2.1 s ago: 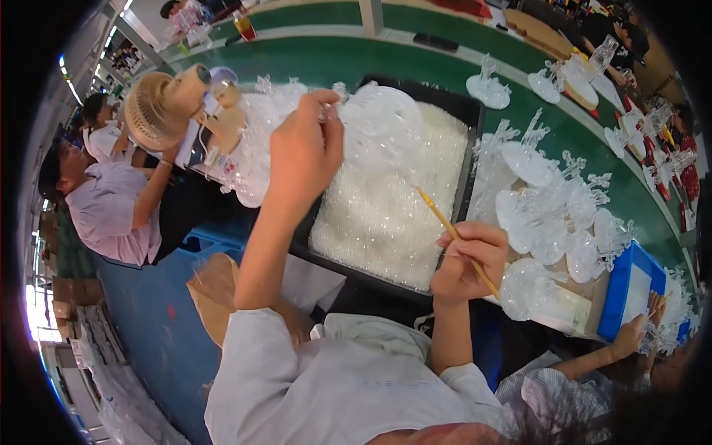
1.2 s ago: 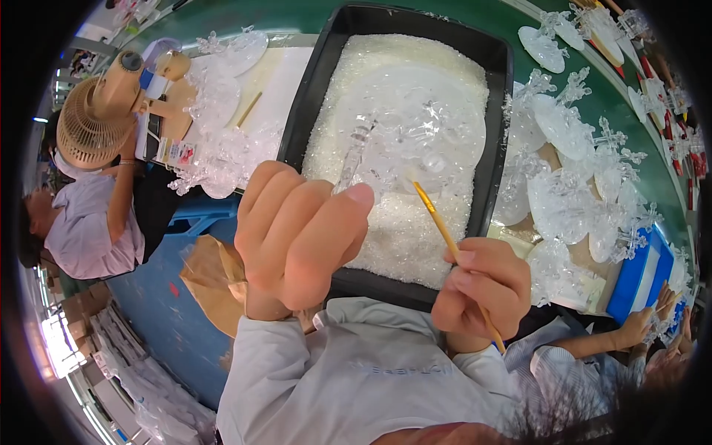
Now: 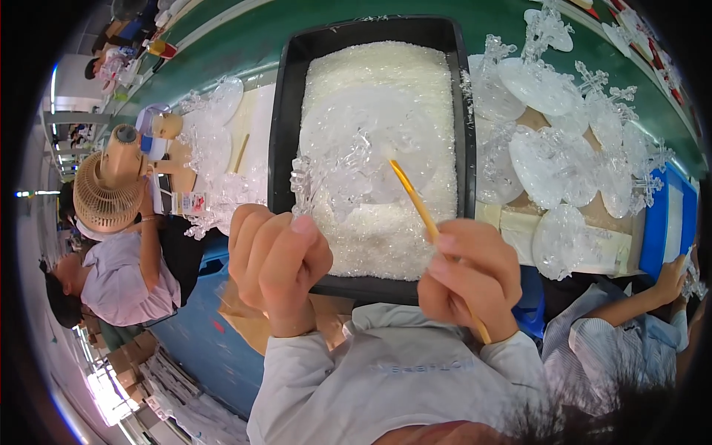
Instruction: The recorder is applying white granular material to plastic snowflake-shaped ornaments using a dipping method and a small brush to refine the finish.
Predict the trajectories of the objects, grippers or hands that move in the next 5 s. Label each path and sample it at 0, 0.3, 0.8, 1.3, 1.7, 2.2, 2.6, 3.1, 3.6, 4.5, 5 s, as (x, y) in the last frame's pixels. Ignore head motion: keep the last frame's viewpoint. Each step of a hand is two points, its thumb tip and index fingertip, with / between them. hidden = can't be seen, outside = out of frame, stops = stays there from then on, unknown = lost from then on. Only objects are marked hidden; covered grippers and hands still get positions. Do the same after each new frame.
small yellow brush: (437, 239) (443, 242) (462, 251) (462, 253) (464, 239) (459, 224) (460, 225) (447, 237) (436, 247) (424, 242) (438, 255)
clear plastic ornament with oval base: (362, 154) (367, 156) (356, 155) (314, 161) (152, 278) (126, 259) (133, 247) (135, 237) (115, 245) hidden hidden
clear plastic ornament with oval base: (224, 101) (224, 101) (224, 101) (224, 101) (224, 101) (224, 101) (224, 101) (224, 101) (224, 101) (208, 61) (322, 111)
left hand: (291, 216)/(299, 215) (294, 221)/(291, 216) (319, 229)/(332, 233) (278, 180)/(272, 169) (110, 301)/(103, 298) (100, 261)/(101, 262) (104, 251)/(105, 250) (107, 236)/(106, 237) (94, 244)/(93, 245) (182, 60)/(171, 55) (256, 170)/(224, 144)
right hand: (435, 254)/(437, 266) (439, 256)/(445, 269) (444, 268)/(458, 271) (449, 313)/(472, 287) (478, 260)/(476, 259) (461, 223)/(455, 224) (460, 225)/(454, 226) (445, 231)/(440, 238) (436, 242)/(432, 248) (417, 242)/(418, 248) (439, 254)/(443, 265)

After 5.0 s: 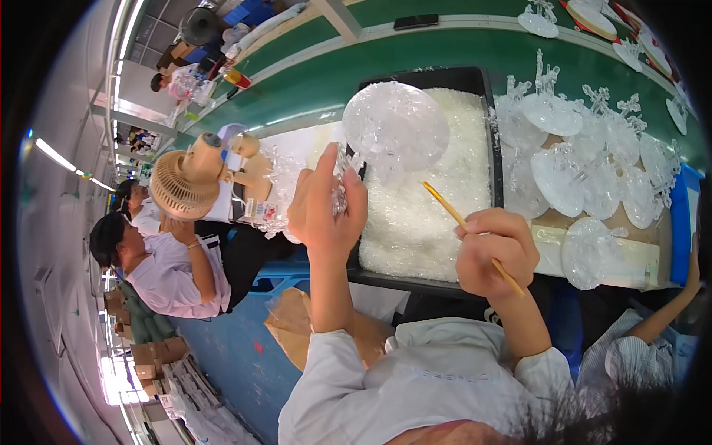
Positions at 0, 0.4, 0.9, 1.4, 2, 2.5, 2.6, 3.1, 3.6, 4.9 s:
small yellow brush: (471, 235) (462, 231) (456, 229) (449, 227) (471, 231) (472, 231) (468, 225) (466, 233) (466, 243) (471, 247)
clear plastic ornament with oval base: (392, 131) (403, 148) (405, 152) (407, 157) (407, 159) (424, 189) (423, 189) (416, 189) (414, 185) (405, 183)
left hand: (342, 169)/(326, 143) (356, 188)/(347, 163) (356, 194)/(351, 174) (362, 202)/(359, 191) (383, 151)/(369, 138) (404, 158)/(388, 143) (404, 161)/(387, 142) (397, 157)/(381, 138) (401, 162)/(378, 142) (385, 160)/(367, 145)
right hand: (473, 238)/(474, 239) (460, 238)/(457, 234) (451, 248)/(456, 236) (447, 250)/(445, 242) (473, 237)/(474, 235) (472, 235)/(473, 232) (468, 228)/(468, 227) (462, 238)/(467, 234) (458, 250)/(466, 242) (467, 248)/(469, 244)

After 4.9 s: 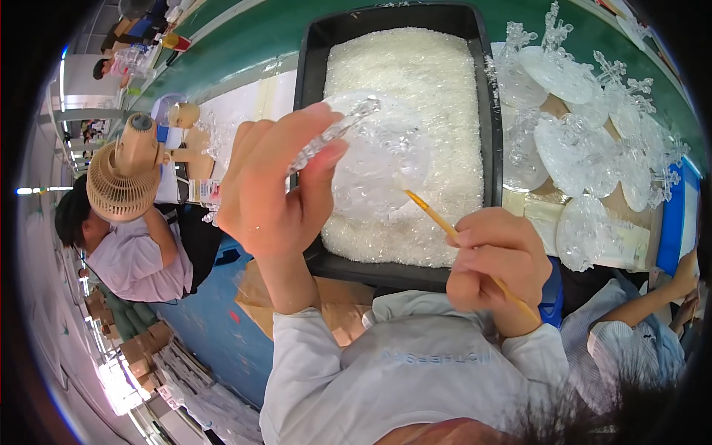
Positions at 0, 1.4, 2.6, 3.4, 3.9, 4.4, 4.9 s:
small yellow brush: (468, 250) (472, 257) (485, 255) (463, 261) (460, 267) (444, 258) (394, 241)
clear plastic ornament with oval base: (373, 154) (442, 142) (459, 153) (399, 152) (314, 163) (324, 167) (337, 168)
left hand: (345, 132)/(315, 113) (247, 150)/(208, 129) (244, 172)/(208, 169) (233, 149)/(200, 132) (262, 107)/(241, 95) (275, 96)/(260, 87) (302, 93)/(286, 81)
right hand: (462, 250)/(466, 250) (467, 258)/(481, 267) (474, 260)/(497, 268) (446, 280)/(472, 284) (461, 287)/(476, 292) (431, 269)/(445, 272) (403, 258)/(399, 255)

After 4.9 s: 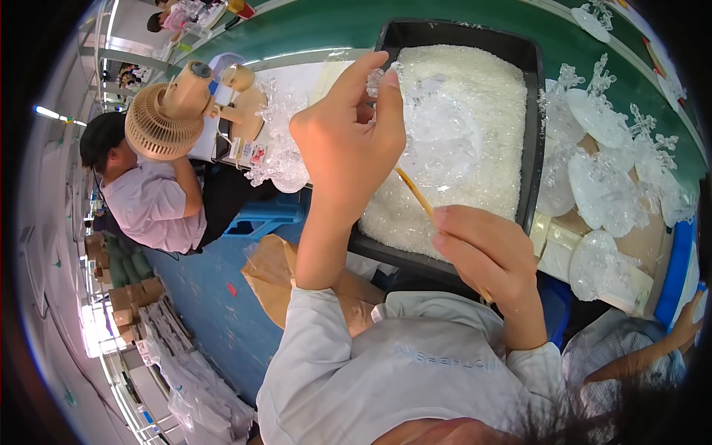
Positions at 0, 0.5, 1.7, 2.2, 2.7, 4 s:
small yellow brush: (441, 227) (444, 226) (496, 261) (497, 247) (525, 237) (532, 220)
clear plastic ornament with oval base: (432, 139) (452, 133) outside stops
clear plastic ornament with oval base: (284, 115) (284, 115) (284, 115) (286, 68) (417, 120) (405, 131)
left hand: (390, 76)/(378, 62) (397, 79)/(384, 63) (316, 29)/(291, 33) (275, 63)/(263, 67) (382, 119)/(363, 120) (359, 196)/(385, 182)
right hand: (444, 246)/(446, 239) (448, 241)/(446, 236) (489, 277)/(510, 266) (496, 241)/(506, 244) (517, 248)/(534, 247) (527, 245)/(532, 239)

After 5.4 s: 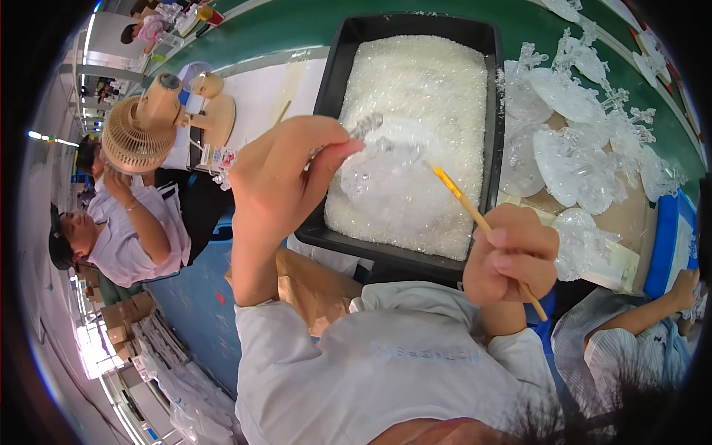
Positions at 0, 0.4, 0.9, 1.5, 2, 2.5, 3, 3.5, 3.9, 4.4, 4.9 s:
small yellow brush: (488, 237) (482, 235) (469, 233) (472, 238) (474, 237) (469, 244) (487, 235) (471, 229) (480, 205) (473, 210) (471, 203)
clear plastic ornament with oval base: hidden hidden (188, 212) (188, 212) (188, 212) (188, 212) (188, 212) (188, 212) (188, 212) (199, 200) (240, 199)
clear plastic ornament with oval base: (395, 172) (383, 155) (389, 155) (396, 155) (391, 150) (383, 150) outside (394, 2) outside stops
right hand: (480, 273)/(491, 251) (484, 276)/(494, 257) (461, 258)/(474, 244) (450, 246)/(467, 237) (447, 254)/(470, 246) (448, 251)/(466, 248) (474, 277)/(492, 262) (469, 239)/(472, 233) (486, 213)/(483, 212) (468, 204)/(463, 204) (468, 202)/(466, 202)

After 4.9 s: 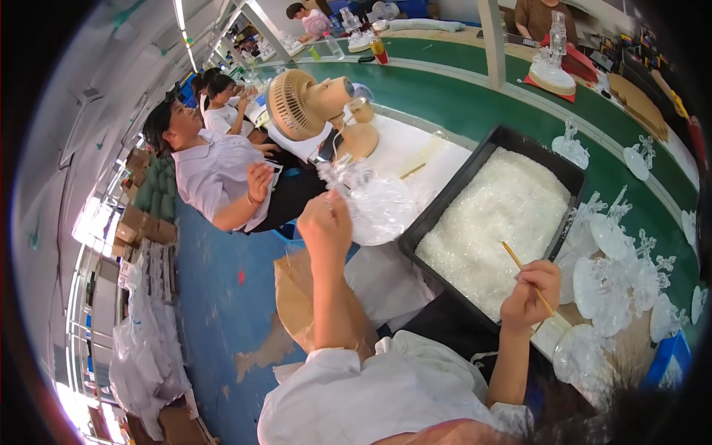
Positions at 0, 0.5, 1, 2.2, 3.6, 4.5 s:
clear plastic ornament with oval base: (374, 205) (483, 204) (491, 210) (475, 216) (461, 201) (463, 217)
left hand: (338, 189)/(337, 202) (464, 175)/(464, 161) (479, 207)/(472, 185) (435, 206)/(427, 175) (456, 162)/(462, 163) (456, 184)/(470, 186)
right hand: (525, 278)/(525, 276) (532, 285)/(538, 284) (515, 287)/(525, 281) (514, 299)/(531, 298) (485, 285)/(502, 269) (492, 288)/(504, 275)

